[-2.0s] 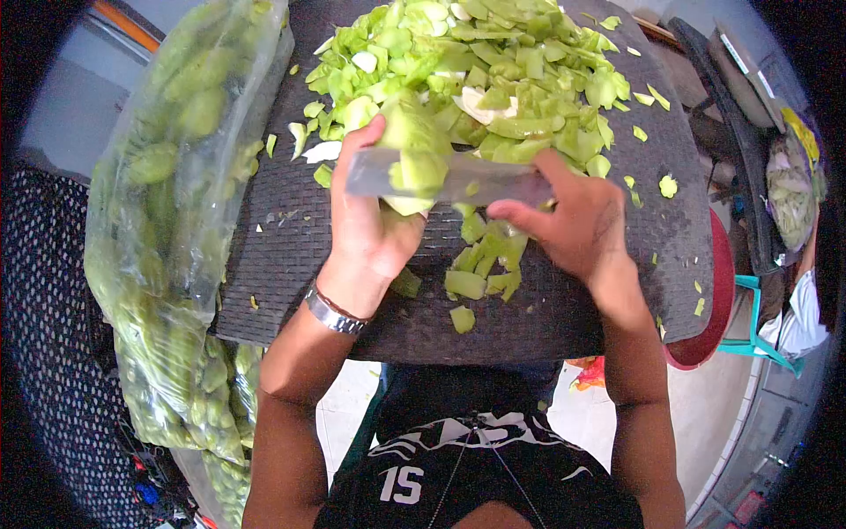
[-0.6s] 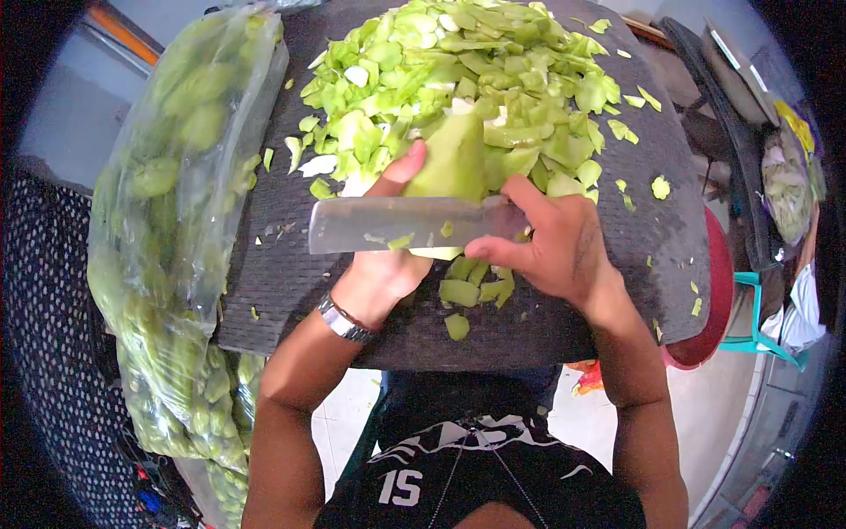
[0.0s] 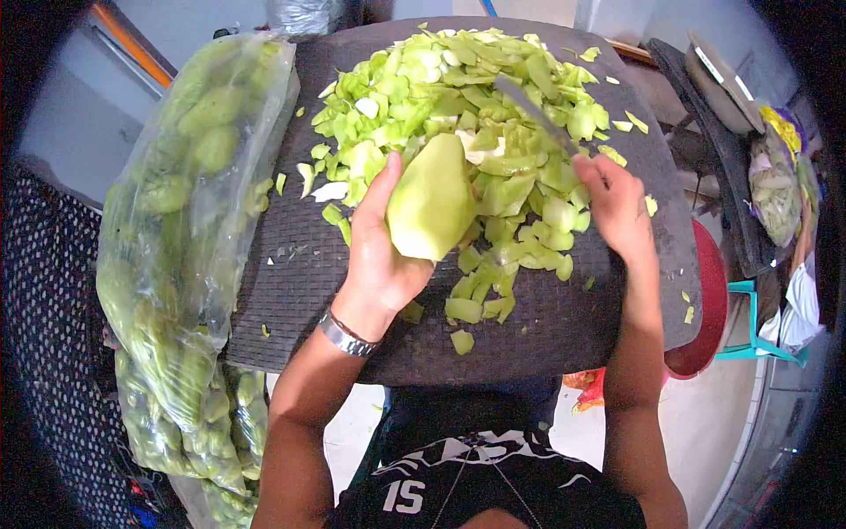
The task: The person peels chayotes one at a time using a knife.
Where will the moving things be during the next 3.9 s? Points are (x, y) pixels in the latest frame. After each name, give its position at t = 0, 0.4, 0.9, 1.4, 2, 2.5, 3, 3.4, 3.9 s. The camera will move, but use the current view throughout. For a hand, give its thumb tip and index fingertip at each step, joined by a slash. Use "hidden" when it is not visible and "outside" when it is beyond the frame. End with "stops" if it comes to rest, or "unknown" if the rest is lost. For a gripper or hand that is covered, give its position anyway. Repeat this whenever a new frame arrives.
large steel knife with black handle: (553, 130) (442, 258) (533, 131) (502, 177) (444, 243) (499, 183) (553, 143) (461, 237) (461, 241)
pale green chayote: (432, 198) (435, 200) (438, 195) (452, 222) (451, 197) (442, 220) (436, 199) (454, 192) (450, 197)
left hand: (388, 157)/(444, 153) (409, 169)/(440, 164) (402, 163)/(446, 161) (423, 177)/(467, 180) (421, 175)/(469, 175) (418, 174)/(461, 179) (396, 157)/(450, 165) (424, 163)/(463, 166) (426, 169)/(463, 165)
right hand: (573, 160)/(594, 179) (461, 281)/(498, 239) (555, 164)/(573, 185) (522, 202)/(556, 194) (470, 269)/(504, 232) (524, 203)/(550, 202) (579, 168)/(599, 195) (487, 266)/(521, 226) (486, 266)/(520, 223)

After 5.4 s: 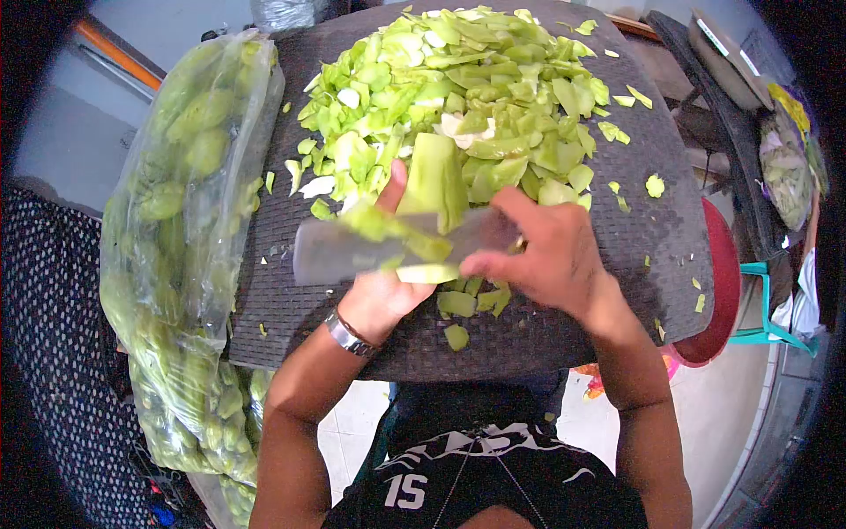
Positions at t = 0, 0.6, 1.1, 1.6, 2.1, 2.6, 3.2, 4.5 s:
large steel knife with black handle: (434, 243) (424, 198) (433, 201) (449, 246) (495, 137) (460, 232) (518, 169) (499, 216)
pale green chayote: (432, 198) (423, 190) (433, 180) (452, 194) (428, 189) (438, 187) (443, 213) (405, 200)
left hand: (369, 173)/(441, 164) (366, 164)/(427, 158) (424, 201)/(435, 170) (472, 260)/(454, 161) (443, 220)/(441, 155) (447, 234)/(451, 162) (440, 269)/(470, 182) (342, 143)/(405, 140)
right hand: (462, 260)/(503, 217) (445, 264)/(480, 229) (470, 252)/(500, 224) (477, 263)/(523, 214) (522, 180)/(553, 196) (488, 254)/(530, 209) (530, 193)/(565, 186) (467, 262)/(458, 273)

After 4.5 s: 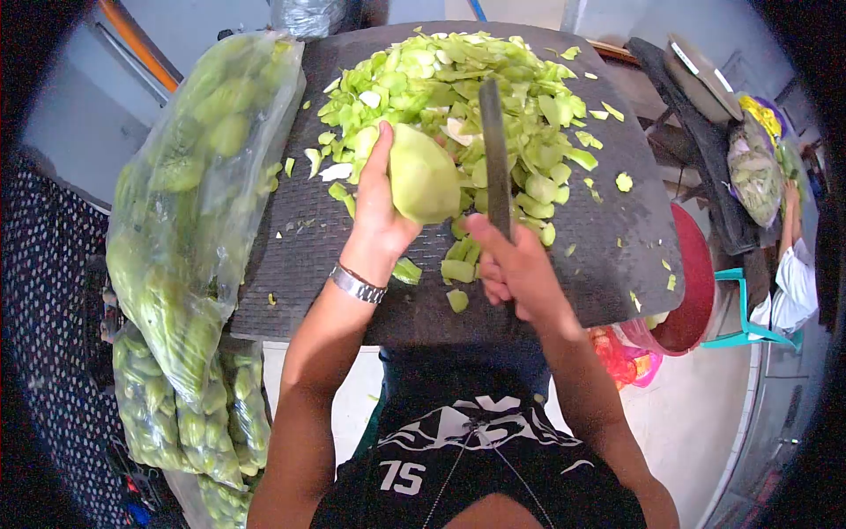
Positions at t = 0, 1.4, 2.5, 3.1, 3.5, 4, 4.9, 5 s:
large steel knife with black handle: (498, 185) (428, 235) (428, 246) (431, 247) (418, 242) (421, 243) (427, 237) (424, 256)
pale green chayote: (423, 175) (419, 236) (412, 246) (413, 253) (407, 254) (407, 252) (415, 245) (414, 271)
left hand: (379, 124)/(425, 129) (369, 197)/(417, 191) (338, 224)/(414, 204) (427, 179)/(425, 160) (411, 186)/(408, 178) (412, 182)/(417, 165) (401, 190)/(415, 178) (404, 196)/(411, 186)
right hand: (475, 216)/(464, 234) (461, 285)/(450, 308) (453, 276)/(458, 300) (458, 265)/(469, 255) (452, 283)/(459, 265) (471, 282)/(452, 240) (472, 274)/(461, 246) (477, 271)/(461, 241)

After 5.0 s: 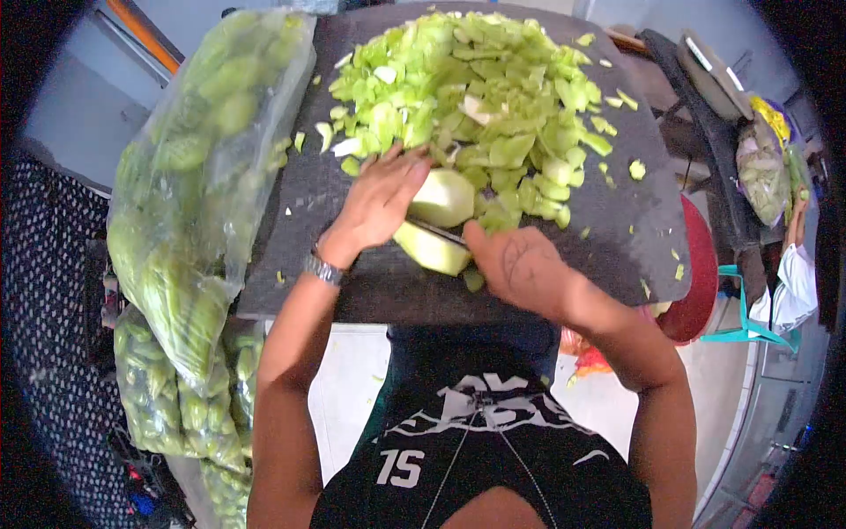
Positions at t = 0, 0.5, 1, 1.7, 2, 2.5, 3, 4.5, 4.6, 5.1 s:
large steel knife with black handle: (442, 234) (436, 224) (524, 102) (515, 110) (481, 112) (425, 146) (432, 125) (485, 209) stops
pale green chayote: (431, 249) (420, 266) (474, 257) (431, 120) (399, 109) (430, 111) (442, 127) (405, 108) stops
left hand: (423, 172)/(428, 162) (440, 247)/(379, 232) (480, 282)/(464, 243) (382, 73)/(435, 71) (367, 77)/(391, 73) (382, 90)/(418, 83) (396, 106)/(419, 94) (368, 75)/(409, 75) stops
right hand: (495, 250)/(480, 220) (511, 231)/(502, 215) (530, 141)/(524, 139) (525, 130)/(514, 139) (497, 153)/(495, 138) (438, 175)/(482, 102) (459, 154)/(480, 112) (498, 251)/(500, 194) stops

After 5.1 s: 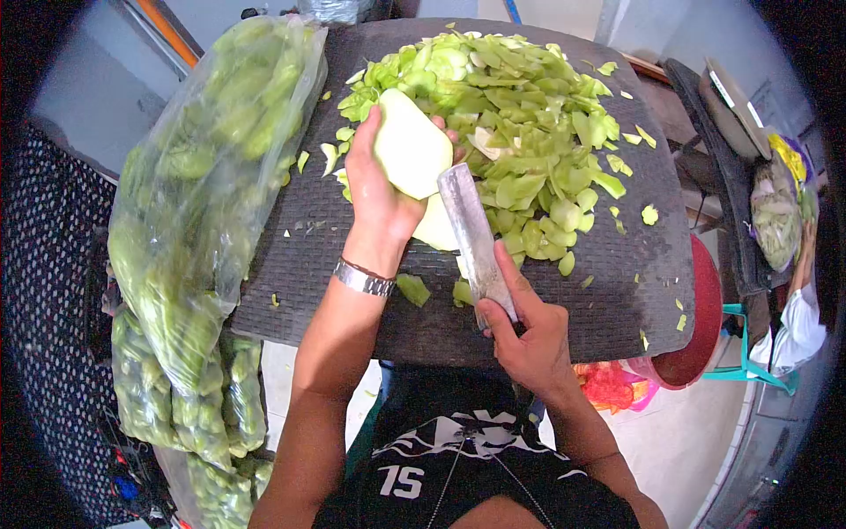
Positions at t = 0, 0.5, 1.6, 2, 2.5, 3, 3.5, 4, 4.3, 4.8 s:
large steel knife with black handle: (482, 259) (485, 252) (493, 257) (491, 249) (489, 260) (516, 242) (467, 243) (464, 246) (465, 235) (471, 234)
pale green chayote: (412, 145) (418, 148) (427, 153) (440, 163) (447, 165) (434, 164) (421, 161) (418, 155) (426, 161) (425, 162)
left hand: (370, 108)/(413, 106) (380, 109)/(420, 110) (394, 116)/(436, 111) (410, 121)/(455, 122) (419, 122)/(465, 134) (401, 124)/(442, 123) (376, 122)/(422, 115) (370, 127)/(422, 112) (377, 133)/(435, 122) (390, 131)/(431, 111)
right hand: (489, 304)/(503, 245) (491, 299)/(505, 238) (505, 305)/(512, 238) (503, 294)/(511, 229) (492, 303)/(503, 242) (523, 290)/(515, 245) (495, 311)/(488, 259) (495, 310)/(486, 261) (494, 299)/(485, 249) (500, 299)/(490, 251)

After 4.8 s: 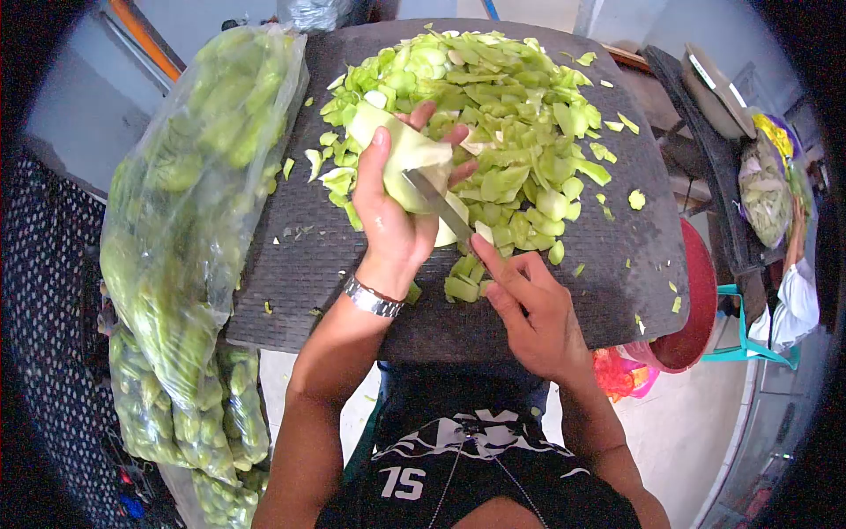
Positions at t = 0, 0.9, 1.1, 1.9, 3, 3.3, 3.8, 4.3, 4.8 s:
large steel knife with black handle: (457, 227) (456, 230) (460, 232) (476, 226) (493, 250) (493, 251) (486, 257) (495, 233) (487, 132)
pale green chayote: (407, 159) (410, 158) (417, 161) (413, 172) (428, 167) (437, 174) (434, 176) (438, 175) (450, 178)
left hand: (371, 129)/(411, 109) (357, 121)/(424, 112) (366, 125)/(426, 119) (371, 131)/(405, 127) (400, 124)/(441, 120) (408, 128)/(457, 128) (418, 128)/(458, 131) (411, 120)/(451, 131) (427, 129)/(473, 135)
right hand: (491, 290)/(477, 243) (497, 291)/(481, 240) (495, 289)/(483, 242) (483, 267)/(485, 214) (502, 300)/(510, 296) (502, 294)/(503, 292) (495, 298)/(489, 295) (524, 255)/(500, 289) (466, 202)/(495, 162)

